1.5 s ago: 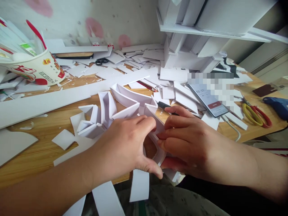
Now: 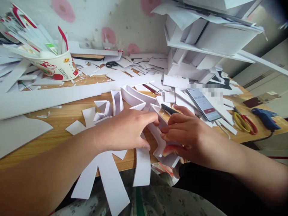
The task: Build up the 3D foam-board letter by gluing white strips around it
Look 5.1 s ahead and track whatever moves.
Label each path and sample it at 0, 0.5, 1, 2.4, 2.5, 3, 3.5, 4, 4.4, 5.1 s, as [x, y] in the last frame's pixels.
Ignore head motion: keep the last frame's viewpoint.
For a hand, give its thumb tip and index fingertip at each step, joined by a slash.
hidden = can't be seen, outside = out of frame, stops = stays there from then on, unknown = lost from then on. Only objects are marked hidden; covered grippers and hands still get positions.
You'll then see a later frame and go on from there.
bent white foam strip: [158, 137] [159, 138] [160, 139] [160, 140] [160, 140] [163, 140] [163, 139] [162, 142] stops
left hand: [148, 147]/[159, 129] [157, 164]/[156, 130] [161, 163]/[155, 135] [162, 156]/[157, 139] [162, 157]/[158, 138] [160, 159]/[158, 137] [158, 153]/[155, 138] [157, 154]/[152, 139] [160, 157]/[156, 139] [160, 157]/[156, 138]
right hand: [164, 149]/[173, 148] [162, 151]/[172, 147] [161, 150]/[172, 147] [163, 149]/[171, 148] [163, 149]/[171, 148] [178, 135]/[169, 139] [185, 139]/[170, 140] [181, 144]/[162, 141] [183, 143]/[161, 141] [187, 142]/[161, 144]

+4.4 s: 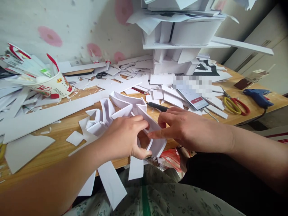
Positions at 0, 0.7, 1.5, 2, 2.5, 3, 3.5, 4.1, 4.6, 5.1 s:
blue hot glue gun: [258, 97] [258, 97] [258, 97] [254, 92] [227, 101] [176, 117] [157, 116] [158, 122] [172, 118] [224, 96]
bent white foam strip: [149, 138] [149, 138] [146, 133] [146, 134] [147, 132] [147, 133] [148, 133] [147, 134] [148, 132] [146, 133]
left hand: [149, 151]/[145, 136] [149, 151]/[144, 135] [145, 146]/[145, 131] [143, 148]/[144, 131] [144, 147]/[142, 125] [145, 148]/[142, 123] [147, 149]/[141, 119] [148, 148]/[141, 122] [146, 147]/[140, 120] [140, 148]/[141, 119]
right hand: [166, 135]/[146, 137] [169, 133]/[148, 139] [192, 103]/[184, 95] [253, 90]/[255, 91] unknown

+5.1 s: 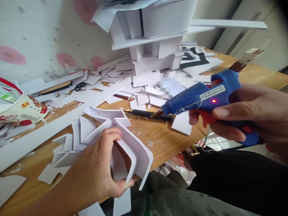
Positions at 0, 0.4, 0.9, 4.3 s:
blue hot glue gun: [212, 98] outside [151, 137] hidden
left hand: [126, 172]/[120, 139] [127, 171]/[120, 138] [130, 174]/[120, 137] [129, 171]/[122, 133]
right hand: [203, 113]/[201, 121] [264, 73]/[240, 79] [149, 157]/[161, 151] [247, 61]/[236, 55]

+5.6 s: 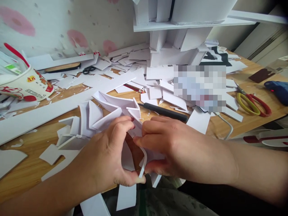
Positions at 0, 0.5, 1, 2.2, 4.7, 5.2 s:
bent white foam strip: [142, 150] [142, 153] [137, 149] [137, 149] [139, 145] [139, 143]
left hand: [136, 166]/[133, 124] [141, 168]/[136, 127] [115, 132]/[130, 122] [128, 154]/[131, 129] [141, 166]/[132, 122] [139, 165]/[132, 121]
right hand: [144, 168]/[142, 156] [142, 176]/[145, 160] [142, 173]/[137, 150] [142, 165]/[140, 148] unknown

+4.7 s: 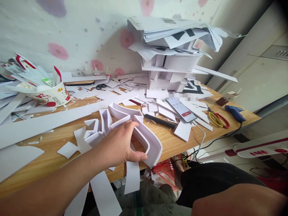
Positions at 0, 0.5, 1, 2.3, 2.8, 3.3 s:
left hand: [146, 155]/[138, 126] [145, 154]/[138, 125] [147, 156]/[140, 126] [130, 134]/[139, 130] [129, 135]/[139, 131] [126, 136]/[140, 132]

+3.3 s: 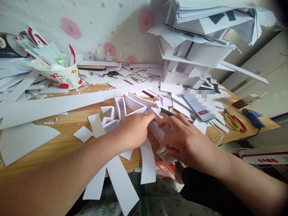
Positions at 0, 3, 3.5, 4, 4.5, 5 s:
bent white foam strip: [158, 133] [157, 131] [159, 126] [158, 128] [159, 132] [161, 138]
right hand: [164, 144]/[166, 149] [165, 151]/[166, 145] [166, 150]/[165, 144] [166, 147]/[167, 143] [164, 141]/[169, 146] [162, 141]/[172, 147]

